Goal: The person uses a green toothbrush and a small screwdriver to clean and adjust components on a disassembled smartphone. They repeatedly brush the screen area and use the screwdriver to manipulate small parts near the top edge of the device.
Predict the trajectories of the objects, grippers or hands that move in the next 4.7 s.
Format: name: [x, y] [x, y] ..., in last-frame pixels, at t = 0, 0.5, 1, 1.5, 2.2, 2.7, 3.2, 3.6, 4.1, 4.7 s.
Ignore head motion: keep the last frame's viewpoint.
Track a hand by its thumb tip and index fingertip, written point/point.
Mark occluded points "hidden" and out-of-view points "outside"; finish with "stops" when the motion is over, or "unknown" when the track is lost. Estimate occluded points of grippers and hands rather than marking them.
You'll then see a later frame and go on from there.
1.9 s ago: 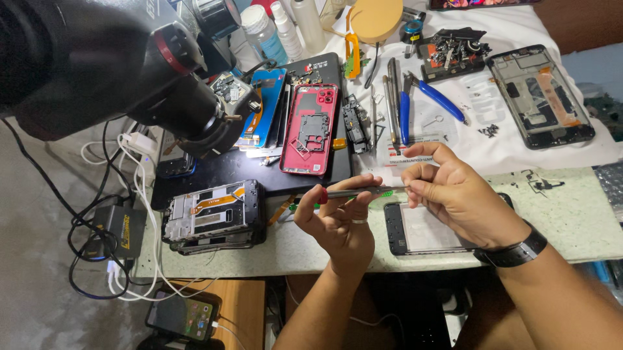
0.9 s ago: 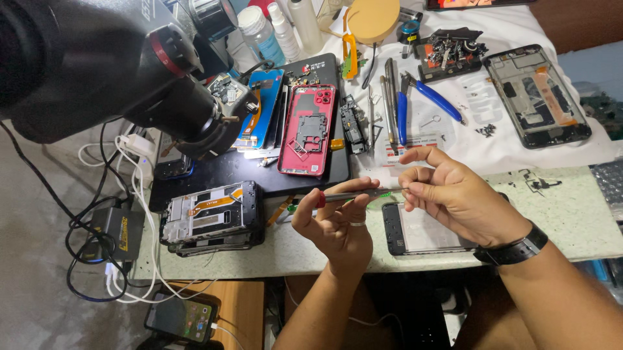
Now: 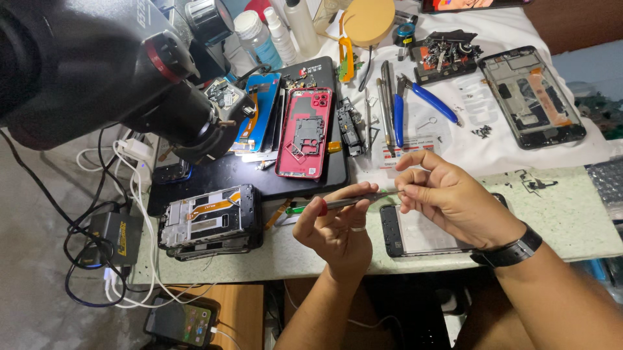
small screwdriver with red cap: [351, 200] [352, 200] [360, 203] [370, 197] [380, 186] [387, 189] [388, 189] [393, 191] hidden hidden
left hand: [364, 205]/[321, 199] [363, 205]/[319, 198] [374, 208]/[338, 201] [380, 199]/[360, 189] [390, 194]/[383, 175] [396, 198]/[390, 184] [398, 197]/[393, 182] [396, 196]/[391, 174] [392, 194]/[393, 168] [396, 195]/[395, 170]
right hand: [408, 188]/[400, 170] [406, 191]/[396, 176] [398, 206]/[388, 189] [411, 205]/[388, 186] [412, 205]/[387, 177] [410, 206]/[387, 182] [409, 205]/[389, 181] [393, 212]/[390, 184] [395, 208]/[397, 190] [393, 207]/[390, 178]

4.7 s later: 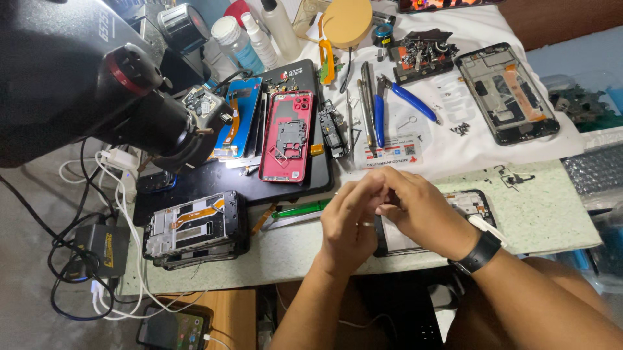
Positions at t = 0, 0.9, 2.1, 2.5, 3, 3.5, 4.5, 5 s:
small screwdriver with red cap: hidden hidden [379, 198] [357, 200] [334, 202] [338, 207] [345, 210] [353, 211]
left hand: [377, 197]/[373, 172] [376, 197]/[373, 172] [387, 200]/[376, 180] [380, 197]/[376, 180] [347, 205]/[307, 193] [357, 208]/[321, 199] [362, 208]/[333, 196] [366, 211]/[345, 194]
right hand: [377, 208]/[372, 179] [380, 207]/[374, 181] [377, 209]/[370, 181] [380, 208]/[368, 180] [378, 206]/[370, 185] [462, 126]/[465, 109] [420, 142]/[426, 143] [419, 140]/[423, 141]

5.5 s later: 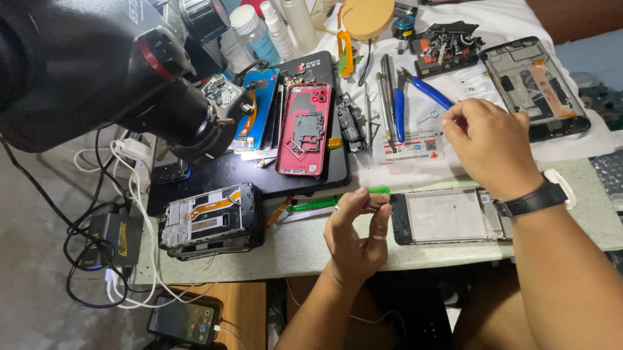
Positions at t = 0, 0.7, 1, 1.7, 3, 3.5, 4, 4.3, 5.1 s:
small screwdriver with red cap: [371, 206] [355, 212] [349, 211] [353, 209] [355, 200] [354, 205] [354, 207] [361, 210] [358, 203]
left hand: [387, 205]/[362, 188] [373, 213]/[329, 203] [366, 215]/[316, 209] [369, 213]/[324, 206] [373, 204]/[326, 189] [374, 209]/[325, 200] [374, 209]/[326, 203] [381, 209]/[339, 211] [375, 207]/[332, 194]
right hand: [447, 123]/[451, 122] [422, 181]/[424, 162] [414, 189]/[409, 170] [412, 193]/[405, 170] [410, 195]/[405, 177] [412, 191]/[405, 174] [412, 191]/[406, 173] [411, 190]/[409, 173] [414, 204]/[402, 181]

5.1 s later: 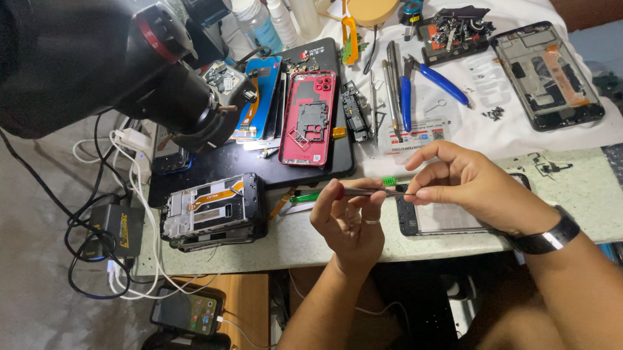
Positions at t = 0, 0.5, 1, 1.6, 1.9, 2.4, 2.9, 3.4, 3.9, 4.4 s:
small screwdriver with red cap: [363, 192] [378, 192] [390, 196] [403, 200] [405, 197] [410, 191] [414, 185] [420, 181] [426, 204] [431, 205]
left hand: [380, 197]/[336, 183] [390, 198]/[360, 184] [400, 198]/[381, 181] [408, 201]/[395, 188] [410, 204]/[403, 192] [414, 208]/[405, 194] [416, 202]/[411, 184] [413, 199]/[410, 182] [419, 204]/[415, 186] [419, 204]/[419, 186]
right hand: [420, 194]/[408, 171] [425, 205]/[398, 174] [432, 213]/[389, 176] [436, 215]/[396, 175] [432, 213]/[394, 173] [430, 213]/[394, 173] [435, 210]/[401, 168] [433, 204]/[404, 166] [415, 217]/[413, 200] [413, 218]/[413, 202]

